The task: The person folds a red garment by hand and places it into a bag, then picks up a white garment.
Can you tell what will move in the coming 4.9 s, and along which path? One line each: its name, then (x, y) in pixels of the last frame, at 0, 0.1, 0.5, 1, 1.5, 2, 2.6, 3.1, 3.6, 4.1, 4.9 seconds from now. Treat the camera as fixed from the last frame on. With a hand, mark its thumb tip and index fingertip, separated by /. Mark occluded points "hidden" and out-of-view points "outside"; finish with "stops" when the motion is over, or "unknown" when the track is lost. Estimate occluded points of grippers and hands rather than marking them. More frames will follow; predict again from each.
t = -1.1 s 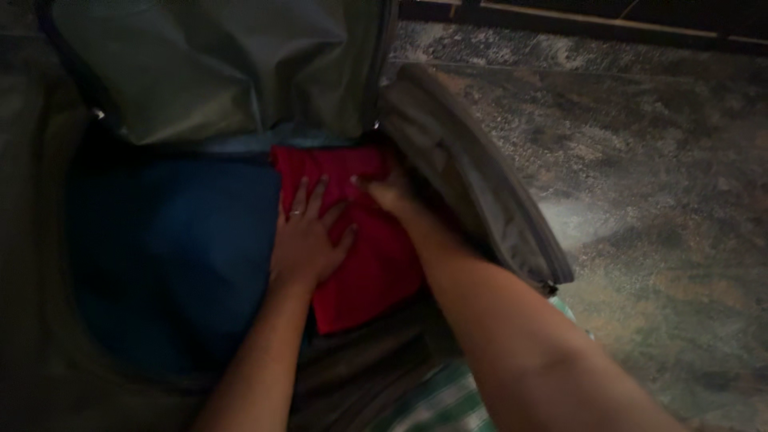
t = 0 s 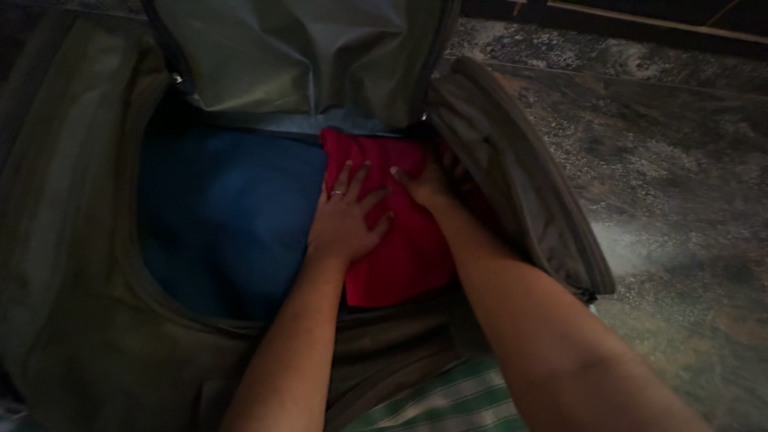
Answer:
olive green duffel bag: (306, 228) (306, 228) (306, 228) (306, 228) (332, 225) (328, 218) (457, 209) (480, 213) (474, 220) (490, 201) (454, 171)
folded red garment: (390, 222) (390, 220) (396, 224) (383, 218) (424, 215) stops
left hand: (389, 218)/(386, 191) (391, 218)/(388, 190) (397, 230)/(388, 182) (386, 225)/(377, 185) (187, 122)/(116, 50) (122, 138)/(92, 90) (325, 124)/(329, 101) (247, 196)/(249, 78) (338, 203)/(315, 94) (301, 214)/(299, 194) (115, 302)/(103, 229)
right hand: (391, 174)/(430, 138) (391, 174)/(432, 138) (404, 154)/(429, 143) (399, 189)/(422, 176) (503, 138)/(523, 45) (542, 109)/(565, 29) (622, 111)/(669, 42) (611, 147)/(678, 67) (341, 199)/(345, 153) (256, 199)/(298, 83) (54, 271)/(11, 178)

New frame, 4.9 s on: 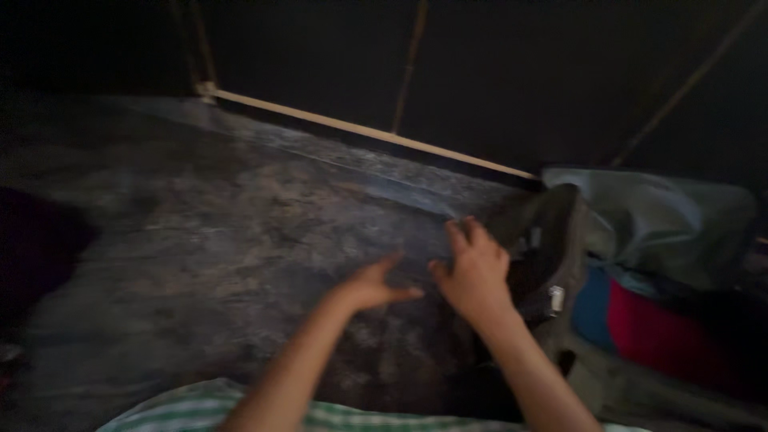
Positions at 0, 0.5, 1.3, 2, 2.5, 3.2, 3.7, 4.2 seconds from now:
left hand: (413, 295)/(392, 253) (116, 294)/(83, 262) outside outside outside outside outside outside
right hand: (434, 266)/(451, 222) (264, 324)/(271, 291) (182, 357)/(191, 311) outside outside outside outside (215, 130)/(196, 120)

